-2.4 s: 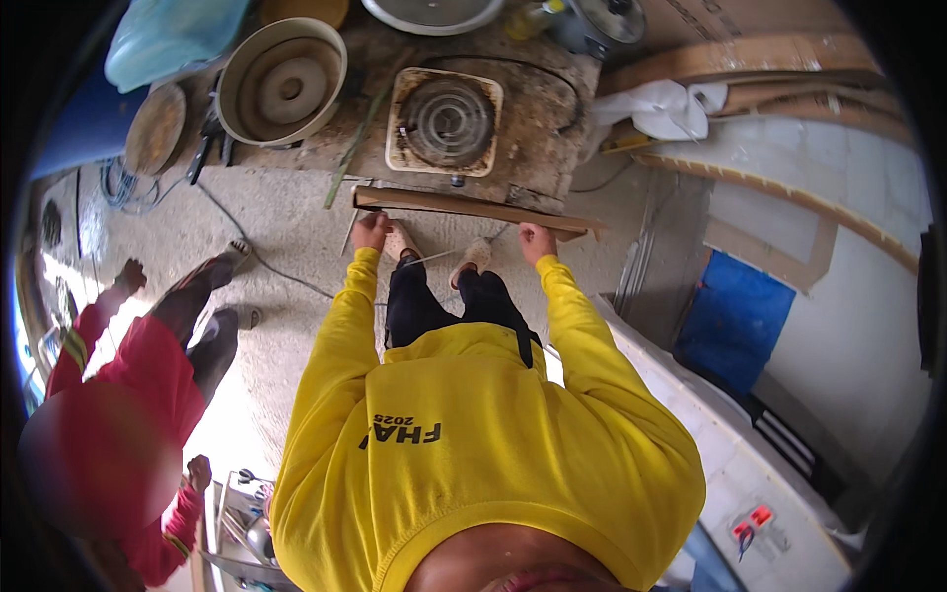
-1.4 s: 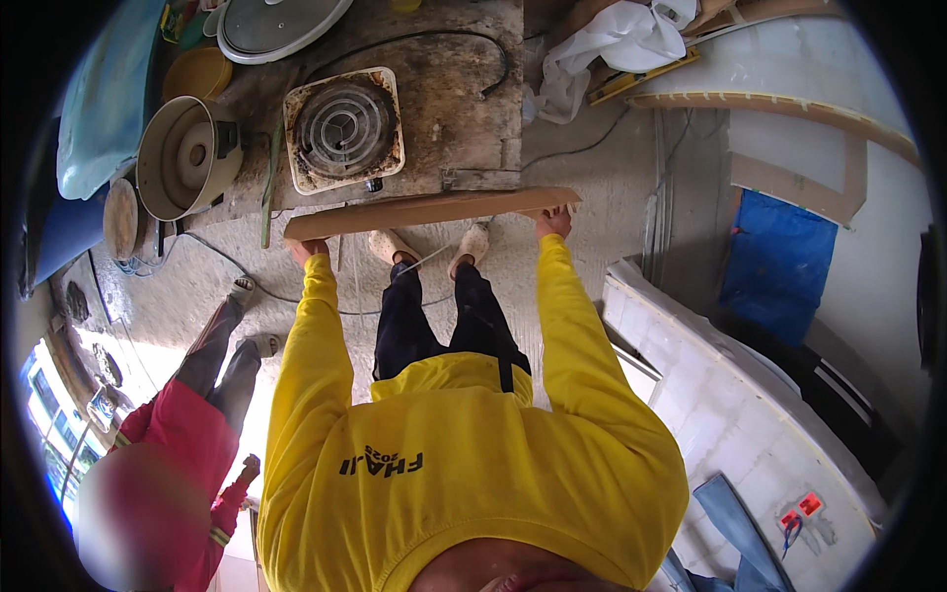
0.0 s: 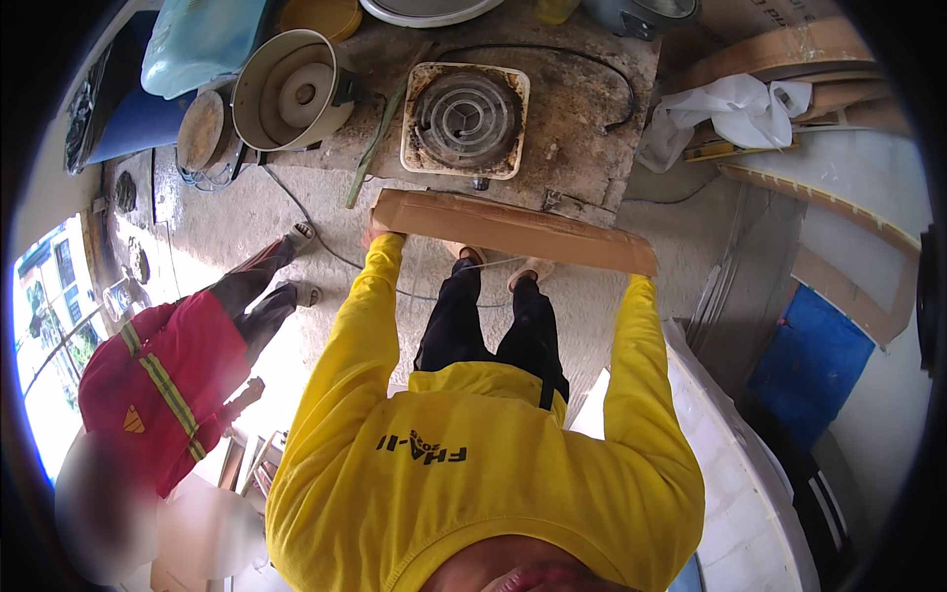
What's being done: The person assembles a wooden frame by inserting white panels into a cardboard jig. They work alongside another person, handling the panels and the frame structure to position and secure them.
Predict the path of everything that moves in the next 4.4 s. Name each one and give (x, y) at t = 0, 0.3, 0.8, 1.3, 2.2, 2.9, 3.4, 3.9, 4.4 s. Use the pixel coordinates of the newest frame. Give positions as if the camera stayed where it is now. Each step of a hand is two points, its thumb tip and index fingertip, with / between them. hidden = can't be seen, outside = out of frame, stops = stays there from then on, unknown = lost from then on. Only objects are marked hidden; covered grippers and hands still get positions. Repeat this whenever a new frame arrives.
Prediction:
large white square tile: hidden hidden hidden hidden (525, 280) (451, 502) (455, 412) (439, 426) (427, 428)
left hand: (406, 220)/(382, 211) (407, 225)/(399, 225) (410, 208)/(412, 215) (408, 216)/(405, 222) (394, 262)/(400, 269) (281, 515)/(296, 532) (340, 440)/(347, 453) (381, 472)/(392, 479) (427, 479)/(439, 481)
right hand: (629, 253)/(633, 254) (632, 251)/(636, 252) (630, 249)/(633, 252) (646, 241)/(637, 243) (679, 295)/(676, 305) (750, 485)/(740, 499) (639, 380)/(643, 394) (581, 331)/(595, 341) (467, 309)/(477, 312)

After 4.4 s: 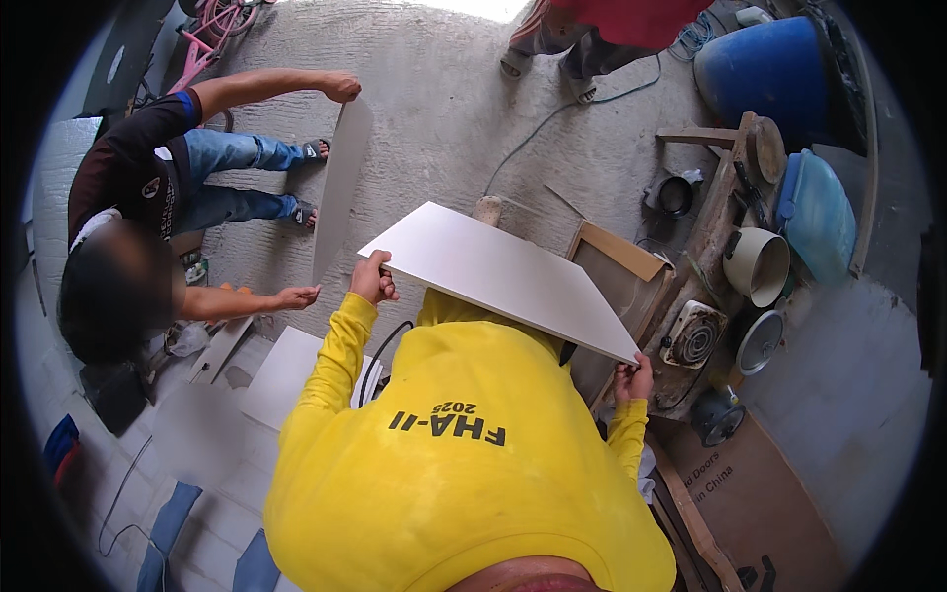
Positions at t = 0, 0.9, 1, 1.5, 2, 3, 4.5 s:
large white square tile: (500, 278) (480, 237) (473, 237) (455, 226) (455, 219) (431, 206) (450, 226)
left hand: (387, 251)/(385, 270) (409, 332)/(417, 342) (415, 333)/(422, 342) (420, 323)/(426, 332) (416, 313)/(422, 322) (376, 306)/(387, 311) (426, 295)/(439, 298)
right hand: (639, 353)/(635, 358) (562, 157)/(564, 166) (544, 148)/(546, 156) (501, 132)/(505, 140) (494, 123)/(496, 132) (444, 108)/(452, 118) (490, 124)/(499, 134)

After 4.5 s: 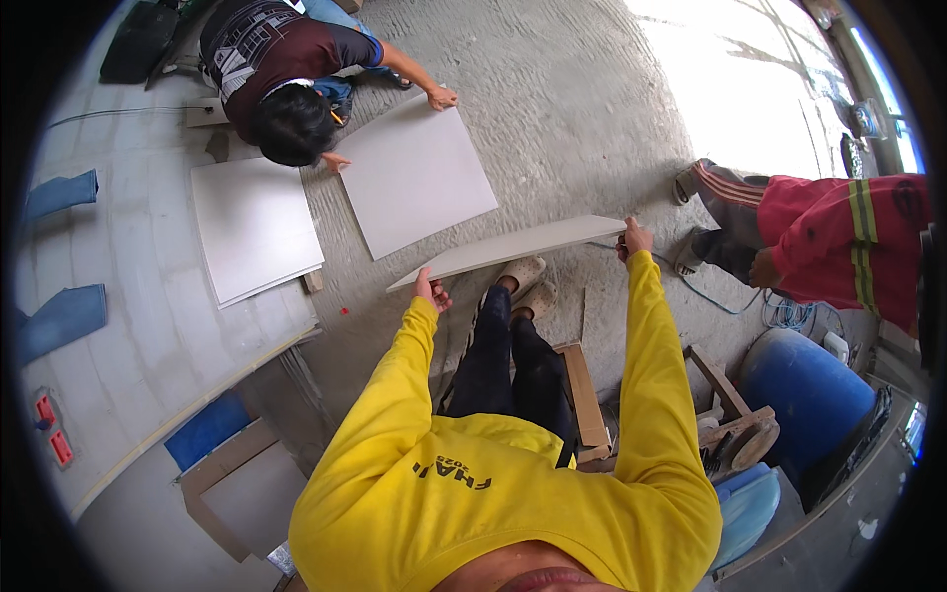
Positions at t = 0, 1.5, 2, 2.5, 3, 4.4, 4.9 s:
left hand: (429, 269)/(436, 282) (444, 268)/(451, 281) (443, 265)/(451, 276) (443, 270)/(452, 280) stops
right hand: (627, 218)/(622, 232) (612, 227)/(609, 242) (605, 221)/(601, 230) (593, 228)/(591, 242) (568, 234)/(566, 257) (558, 243)/(557, 257) (551, 254)/(551, 275)

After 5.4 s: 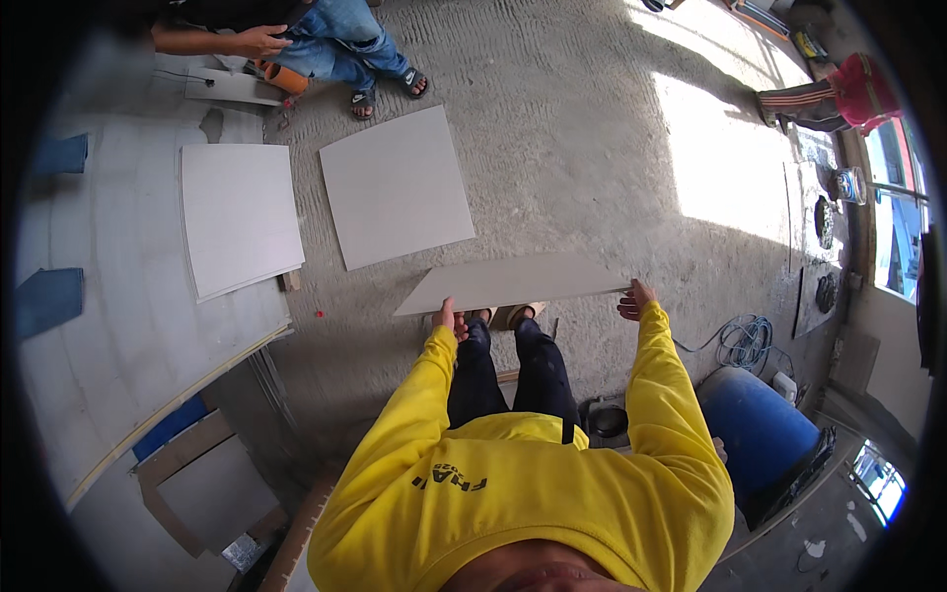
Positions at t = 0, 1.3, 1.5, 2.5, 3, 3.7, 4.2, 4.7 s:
large white square tile: (515, 281) (537, 161) (537, 135) (526, 131) (531, 134) (530, 133) (529, 140) (540, 140)
left hand: (450, 299)/(459, 313) (497, 98)/(490, 101) (506, 71)/(496, 76) (502, 73)/(493, 77) (514, 88)/(493, 102) (557, 209)/(539, 216) (542, 201)/(526, 208) (549, 200)/(535, 203)
right hand: (635, 280)/(634, 292) (578, 277)/(568, 276) (572, 246)/(565, 244) (563, 237)/(555, 235) (563, 234)/(554, 232) (571, 255)/(560, 256) (493, 418)/(487, 419) (444, 387)/(440, 385)

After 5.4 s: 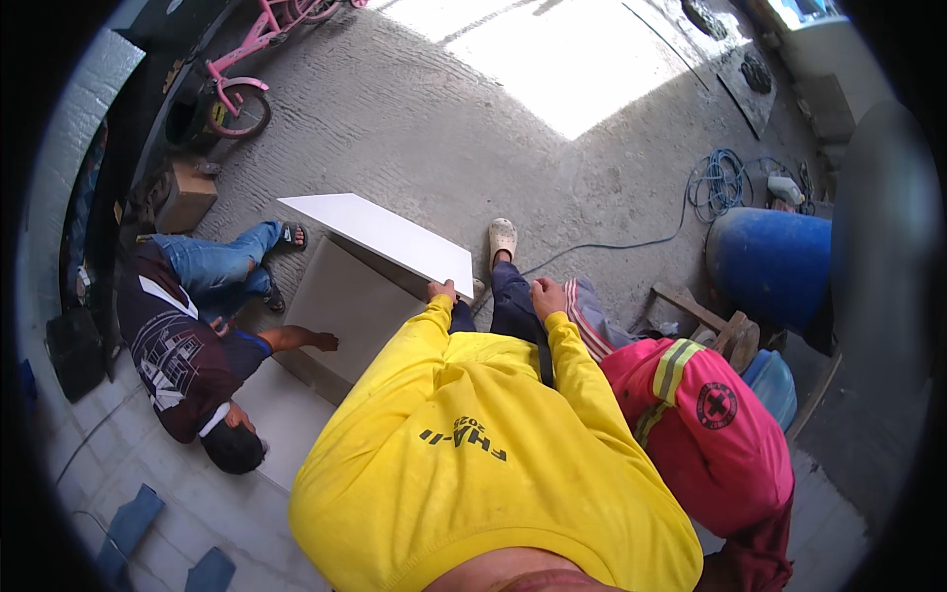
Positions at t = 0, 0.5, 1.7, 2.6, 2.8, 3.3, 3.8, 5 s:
large white square tile: (388, 240) (387, 238) (389, 236) (418, 256) (409, 251) (399, 244) (403, 258) (412, 228)
left hand: (451, 279)/(451, 293) (457, 286)/(450, 294) (457, 280)/(451, 289) (435, 261)/(432, 271) (417, 251)/(416, 261) (417, 255)/(416, 260) (438, 250)/(417, 254) (424, 261)/(405, 240)
right hand: (538, 284)/(537, 285) (582, 258)/(582, 263) (579, 330)/(577, 333) (545, 449)/(546, 449) (524, 452)/(530, 446) (570, 469)/(575, 470) (565, 463)/(575, 465) (567, 461)/(578, 464)

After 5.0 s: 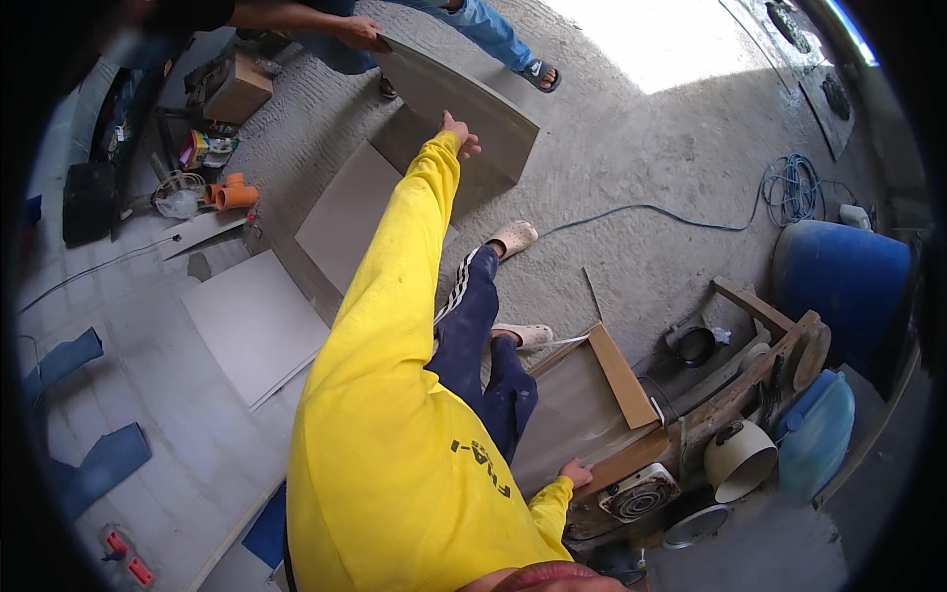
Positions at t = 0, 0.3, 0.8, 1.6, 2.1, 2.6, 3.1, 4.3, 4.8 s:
brown cardboard tile packaging: (624, 462) (624, 462) (624, 462) (624, 462) (624, 462) (621, 476) (611, 475) (608, 476) (593, 468)
large white square tile: (459, 111) (465, 112) (434, 171) stops
large white square tile: (574, 410) (574, 410) (574, 410) (574, 410) (574, 410) (574, 410) (569, 431) (566, 429) (558, 407)
left hand: (462, 134)/(446, 114) (460, 106)/(452, 93) (498, 233)/(497, 222) (456, 167)/(446, 158) (535, 412)/(538, 407) (632, 417)/(649, 414) (652, 391)/(664, 396) (644, 418)/(653, 406) (636, 399)/(645, 389)
right hand: (578, 457)/(591, 466) (581, 462)/(593, 468) (582, 464)/(603, 471) (572, 469)/(596, 482) (568, 453)/(588, 467) (557, 481)/(571, 479) (540, 494)/(556, 489) (519, 472)/(526, 480) (491, 475)/(491, 475)

